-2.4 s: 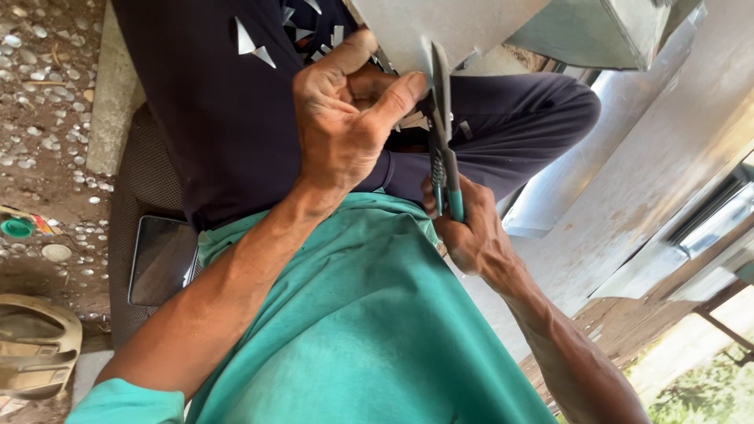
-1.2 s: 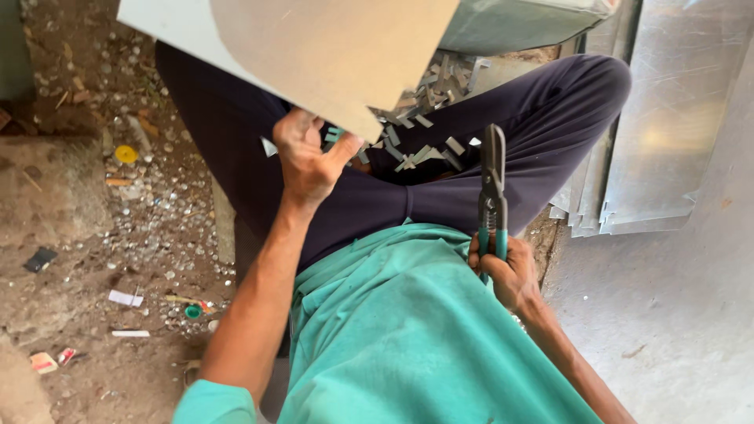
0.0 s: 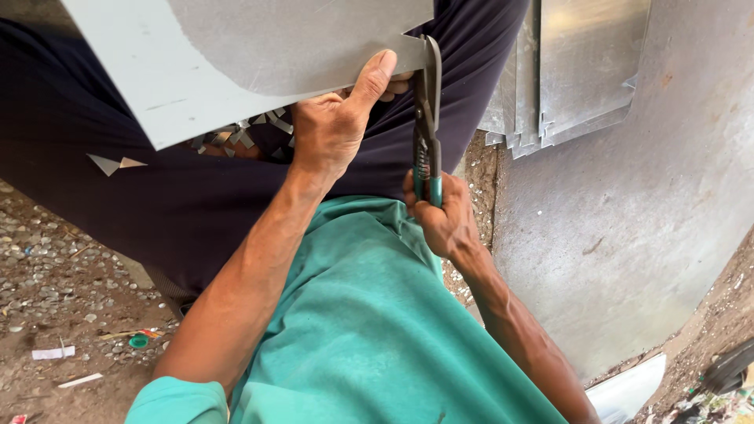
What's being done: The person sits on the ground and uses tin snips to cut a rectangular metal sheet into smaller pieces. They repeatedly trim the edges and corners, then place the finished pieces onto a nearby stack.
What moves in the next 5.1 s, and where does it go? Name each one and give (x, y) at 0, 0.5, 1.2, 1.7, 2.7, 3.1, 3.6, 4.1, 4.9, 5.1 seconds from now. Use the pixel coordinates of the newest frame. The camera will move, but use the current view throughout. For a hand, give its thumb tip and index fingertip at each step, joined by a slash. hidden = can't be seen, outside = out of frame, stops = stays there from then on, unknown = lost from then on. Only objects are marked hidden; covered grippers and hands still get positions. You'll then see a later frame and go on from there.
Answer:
tin snips with teal handles: (428, 127) (414, 143) (322, 183) (289, 192) (338, 157) (269, 138) (285, 121) (386, 163) (312, 137) (320, 131)
rectangular metal sheet: (247, 53) (252, 67) (280, 37) (236, 18) outside outside outside outside (197, 35) (196, 38)
left hand: (388, 68)/(390, 64) (382, 72)/(378, 63) (170, 155)/(160, 133) (124, 135)/(117, 118) outside (50, 182)/(52, 159) outside outside (154, 145)/(162, 130) (134, 128)/(152, 126)
right hand: (423, 210)/(408, 193) (417, 218)/(401, 196) (377, 255)/(344, 230) (343, 231)/(344, 230) (399, 202)/(385, 199) (344, 185)/(313, 166) (351, 130)/(355, 133) (421, 207)/(421, 211) (371, 191)/(349, 180) (380, 172)/(365, 173)

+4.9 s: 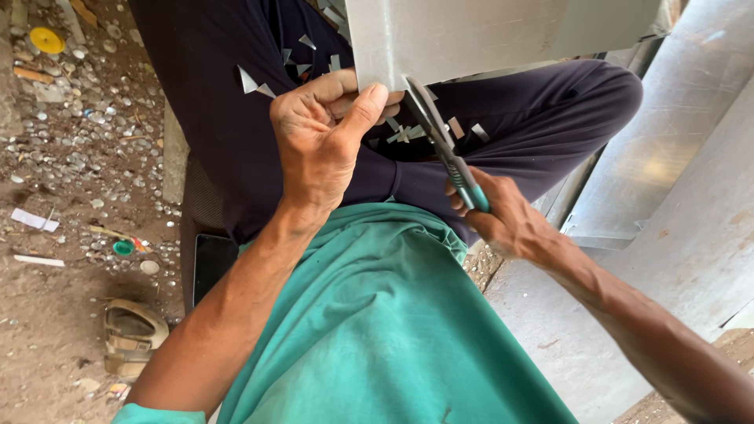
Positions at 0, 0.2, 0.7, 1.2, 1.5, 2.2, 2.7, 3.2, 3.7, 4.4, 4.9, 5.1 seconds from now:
tin snips with teal handles: (445, 147) (451, 145) (506, 198) (518, 191) (505, 200) (403, 173) (406, 165) (441, 190) (453, 190) (509, 201) (513, 194) (510, 201)
rectangular metal sheet: (489, 35) (493, 38) (460, 7) (468, 47) (466, 47) (396, 49) (399, 41) (395, 37) (410, 29) (476, 15) (497, 15) (505, 17)
left hand: (377, 94)/(383, 84) (380, 73)/(385, 78) (533, 89)/(528, 99) (552, 122)/(546, 112) (570, 107)/(562, 97) (356, 127)/(340, 69) (354, 130)/(348, 84) (356, 135)/(329, 125) (362, 130)/(369, 111) (548, 142)/(548, 135) (565, 152)/(568, 144) (556, 159)/(556, 154)
right hand: (474, 218)/(455, 199) (487, 206)/(469, 199) (485, 264)/(473, 227) (491, 262)/(480, 241) (480, 270)/(470, 255) (448, 254)/(397, 199) (440, 230)/(435, 228) (452, 260)/(446, 255) (454, 259)/(445, 253) (466, 260)/(462, 220) (475, 253)/(467, 238) (512, 254)/(509, 246)

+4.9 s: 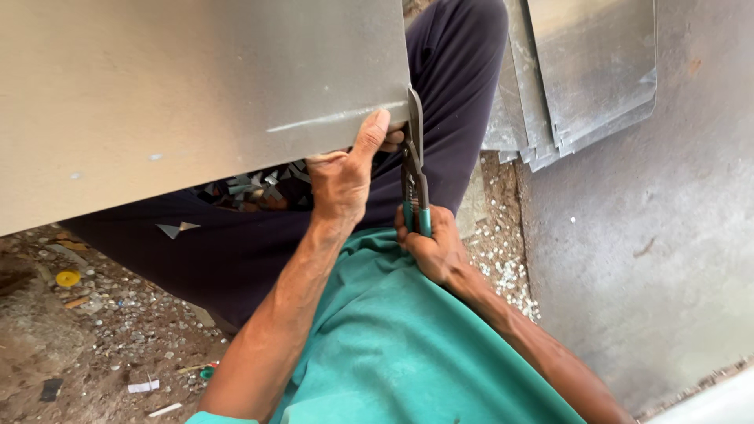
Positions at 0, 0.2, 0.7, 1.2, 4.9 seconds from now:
tin snips with teal handles: (416, 165) (429, 169) (414, 166) (383, 162) hidden
rectangular metal sheet: (200, 88) (192, 93) outside hidden hidden
left hand: (380, 120)/(380, 112) (364, 138)/(366, 132) (334, 135)/(334, 126) unknown
right hand: (414, 239)/(401, 230) (463, 214)/(457, 209) (430, 222)/(425, 216) (418, 210)/(413, 202) unknown

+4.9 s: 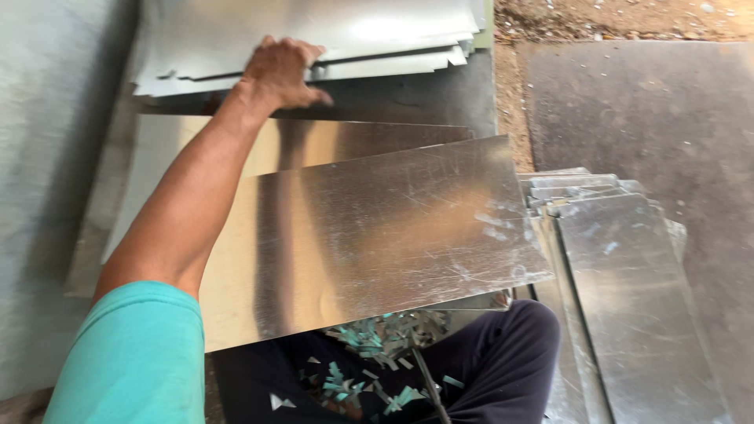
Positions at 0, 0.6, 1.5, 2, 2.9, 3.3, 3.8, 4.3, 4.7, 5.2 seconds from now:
tin snips with teal handles: hidden (444, 379) (343, 353) (356, 356) (408, 361) (401, 358) (403, 353) (398, 347) (399, 355) (351, 350)
scratched rectangular metal sheet: (359, 241) (359, 241) (331, 248) (333, 267) (298, 318) (299, 329) (298, 331) (288, 333) (284, 309) (291, 300)
left hand: (330, 92)/(316, 39) (217, 185)/(162, 144) (265, 317)/(276, 308) (267, 290)/(273, 314) (355, 320)/(356, 312) (360, 324)/(357, 316) (353, 322)/(352, 315) (326, 317)/(329, 313) (283, 335)/(265, 336) (258, 361)/(242, 348)

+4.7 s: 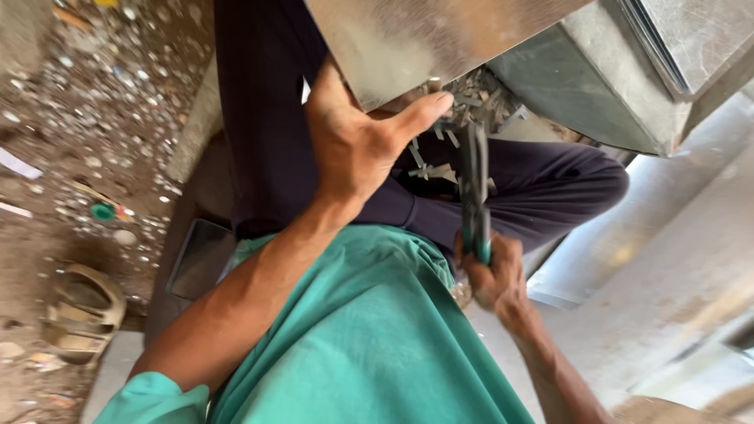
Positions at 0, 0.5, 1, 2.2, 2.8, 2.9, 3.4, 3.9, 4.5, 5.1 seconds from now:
tin snips with teal handles: (475, 194) (448, 162) (461, 144) (462, 211) (517, 224) (528, 232) (497, 231) (495, 248) (494, 245) (439, 194)
scratched rectangular metal sheet: (424, 38) (439, 41) (449, 50) (450, 31) (478, 30) (478, 65) (503, 101) (501, 118) (546, 138) (581, 165)
left hand: (430, 110)/(390, 74) (362, 108)/(329, 49) (371, 109)/(350, 50) (413, 101)/(421, 44) (417, 86)/(405, 87) (460, 127)/(463, 105) (541, 190)/(536, 186) (535, 189)/(526, 183) (495, 134)/(493, 124) (453, 139)/(427, 107)
right hand: (469, 261)/(457, 254) (477, 245)/(444, 197) (487, 215)/(476, 212) (446, 274)/(440, 262) (476, 270)/(469, 254) (467, 281)/(466, 255) (452, 283)/(457, 244) (454, 297)/(453, 262) (453, 299)/(448, 273) (429, 258)/(426, 251)

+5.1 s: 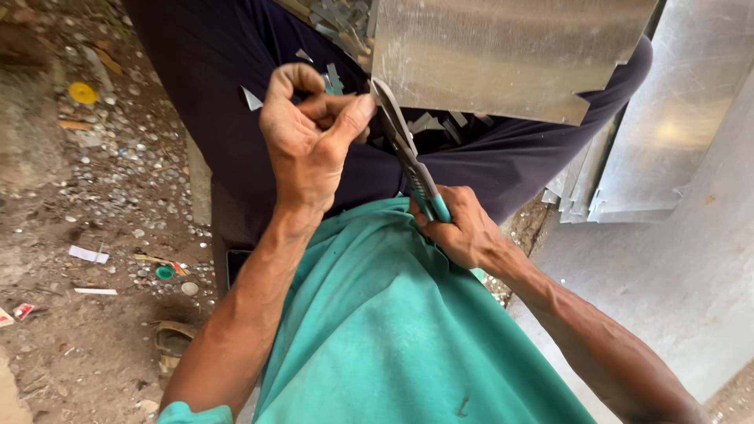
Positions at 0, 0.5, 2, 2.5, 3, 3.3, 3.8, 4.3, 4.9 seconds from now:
tin snips with teal handles: (409, 155) (421, 177) (431, 118) (477, 166) (431, 141) (440, 134) (487, 166) (494, 166) (452, 213)
scratched rectangular metal sheet: (507, 53) outside outside outside (436, 7) (447, 17) (376, 10) (393, 49) (368, 61)
left hand: (363, 101)/(324, 86) outside/(447, 5) (182, 25)/(212, 30) (303, 23)/(303, 21) (353, 86)/(359, 77) (353, 96)/(357, 92) (439, 52)/(442, 74) (501, 92)/(500, 86) (351, 60)/(343, 72)
right hand: (428, 221)/(423, 215) (446, 225)/(439, 220) (504, 128)/(496, 140) (487, 222)/(480, 225) (470, 211)/(441, 188) (478, 188)/(462, 187) (483, 231)/(464, 202) (477, 236)/(466, 214) (462, 256)/(459, 245)

